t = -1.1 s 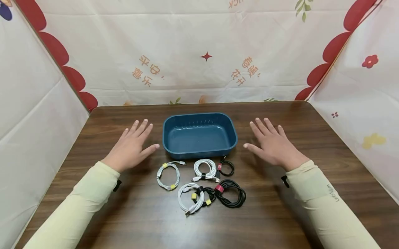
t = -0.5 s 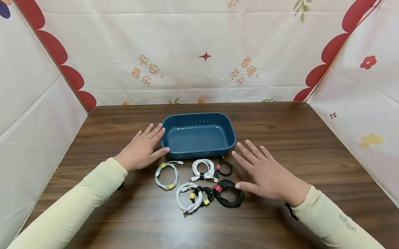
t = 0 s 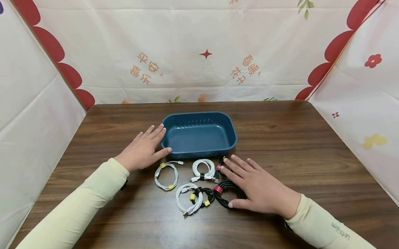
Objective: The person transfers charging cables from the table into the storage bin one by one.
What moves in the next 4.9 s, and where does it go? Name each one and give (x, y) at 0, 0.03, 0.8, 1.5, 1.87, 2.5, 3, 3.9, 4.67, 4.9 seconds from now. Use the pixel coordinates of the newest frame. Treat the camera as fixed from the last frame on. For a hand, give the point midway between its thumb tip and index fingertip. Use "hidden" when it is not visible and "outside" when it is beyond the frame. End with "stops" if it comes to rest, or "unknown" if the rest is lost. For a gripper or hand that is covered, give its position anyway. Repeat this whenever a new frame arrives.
large black coiled cable with red strap: (228, 194) (228, 194) (228, 195) (230, 191) (232, 189) (220, 162) (226, 165) (228, 170) stops
right hand: (230, 185) (230, 185) (230, 193) unknown

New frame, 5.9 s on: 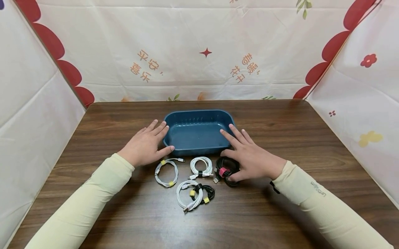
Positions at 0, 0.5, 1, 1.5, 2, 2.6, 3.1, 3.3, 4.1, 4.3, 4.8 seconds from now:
large black coiled cable with red strap: (228, 167) (227, 162) (228, 161) (224, 161) (219, 161) (213, 151) (207, 141) (204, 138) (193, 131) (191, 131) (187, 132)
right hand: (231, 168) (230, 162) (231, 161) (228, 162) (224, 160) (218, 152) (211, 142) (209, 138) (198, 131) (195, 131) (190, 132)

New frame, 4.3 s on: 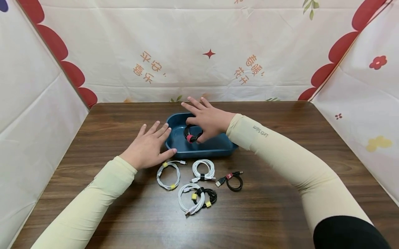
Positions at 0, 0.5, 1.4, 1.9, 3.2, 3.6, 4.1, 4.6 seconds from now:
large black coiled cable with red strap: (194, 133) (189, 134) (185, 133) stops
right hand: (198, 134) (192, 134) (189, 133) (188, 133) (192, 129) unknown

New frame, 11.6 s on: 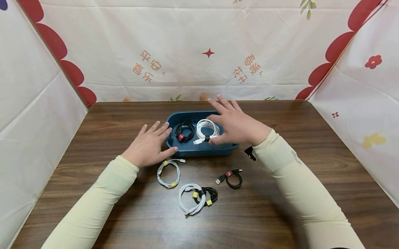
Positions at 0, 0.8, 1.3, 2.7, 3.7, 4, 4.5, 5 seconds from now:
small white coiled cable with black strap: (208, 131) (203, 124) (201, 121) (200, 130) stops
right hand: (214, 131) (210, 123) (208, 121) (207, 128) (221, 118) (229, 129) (216, 156) (202, 188)

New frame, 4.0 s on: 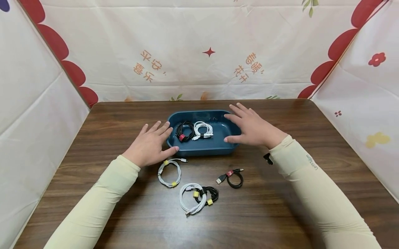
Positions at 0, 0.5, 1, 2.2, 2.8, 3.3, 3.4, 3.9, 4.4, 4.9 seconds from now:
large white coiled cable: (193, 199) (193, 199) (193, 199) (192, 199) (194, 197) (197, 182) (199, 176) (201, 154) (199, 139) (194, 132)
right hand: (230, 128) (217, 155) (203, 188) (192, 199) (195, 199) (199, 182) (200, 177) (202, 155) (201, 139) (197, 133)

